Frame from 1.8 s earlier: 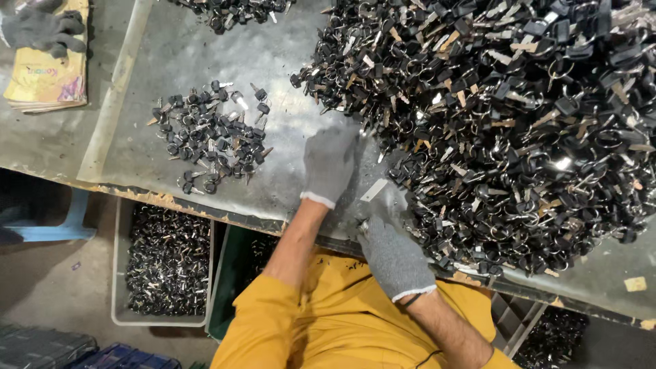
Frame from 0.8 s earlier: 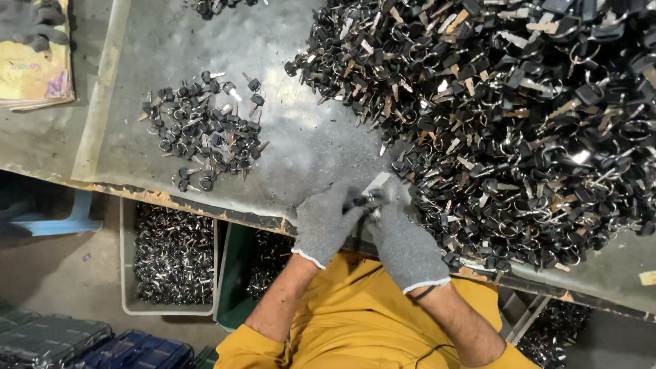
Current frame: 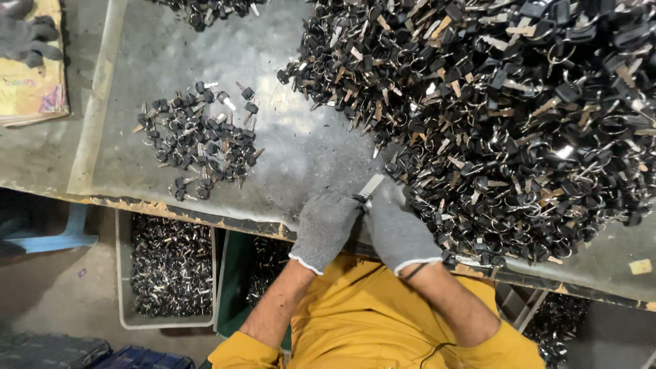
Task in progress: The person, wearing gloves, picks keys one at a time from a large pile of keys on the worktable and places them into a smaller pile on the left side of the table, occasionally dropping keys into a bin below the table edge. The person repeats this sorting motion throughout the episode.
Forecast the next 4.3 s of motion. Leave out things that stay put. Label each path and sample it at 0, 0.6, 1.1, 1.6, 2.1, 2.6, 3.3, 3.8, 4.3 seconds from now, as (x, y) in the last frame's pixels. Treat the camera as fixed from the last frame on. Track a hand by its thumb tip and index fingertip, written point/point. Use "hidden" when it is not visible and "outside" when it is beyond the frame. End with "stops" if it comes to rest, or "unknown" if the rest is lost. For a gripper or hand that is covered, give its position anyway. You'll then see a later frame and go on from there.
black-headed keys on a ring: (361, 200) (362, 203) (361, 200) (359, 197) (358, 196) (250, 116) stops
black-headed keys on a ring: hidden hidden hidden hidden hidden (379, 156) (353, 194) (361, 198) (359, 196)
left hand: (354, 209)/(352, 206) (352, 213)/(350, 214) (385, 193)/(374, 190) (348, 210)/(348, 202) (345, 205)/(345, 200) (375, 160)/(378, 144) (348, 208)/(343, 181) (348, 208)/(353, 201) (348, 211)/(350, 196)
right hand: (368, 217)/(382, 198) (369, 221)/(377, 218) (367, 249)/(376, 244) (363, 222)/(378, 211) (364, 215)/(377, 211) (370, 234)/(381, 224) (370, 216)/(384, 202) (375, 213)/(383, 205) (368, 216)/(385, 206)

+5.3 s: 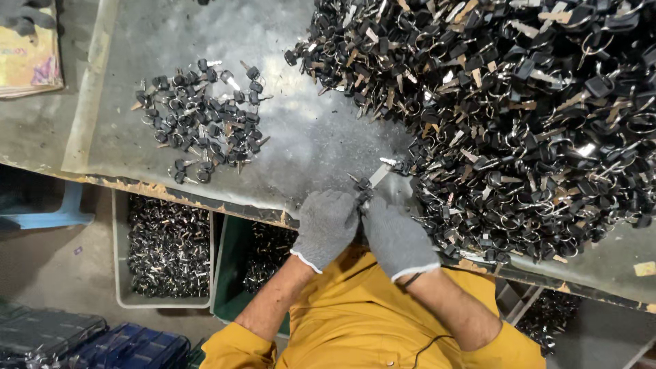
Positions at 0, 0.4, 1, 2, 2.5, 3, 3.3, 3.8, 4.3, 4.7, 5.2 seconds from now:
black-headed keys on a ring: (362, 191) (364, 189) (371, 192) (363, 192) (367, 189) (368, 186) (370, 196) (370, 197) (270, 138) stops
black-headed keys on a ring: (397, 165) (397, 165) (397, 165) (397, 165) (397, 165) (397, 165) (397, 165) (397, 165) (402, 158) (365, 189) (367, 186)
left hand: (353, 207)/(350, 208) (355, 204)/(353, 206) (358, 208)/(354, 206) (353, 204)/(354, 189) (353, 203)/(357, 194) (354, 201)/(356, 196) (356, 205)/(348, 204) (359, 209)/(352, 212) (390, 160)/(398, 143) (353, 197)/(357, 181) (353, 201)/(345, 181)
right hand: (370, 212)/(381, 207) (370, 214)/(389, 190) (373, 214)/(386, 209) (372, 210)/(387, 191) (370, 209)/(384, 201) (371, 205)/(392, 188) (377, 217)/(386, 214) (379, 212)/(390, 204) (370, 221)/(383, 212) (385, 213)/(403, 190) (371, 222)/(385, 191)

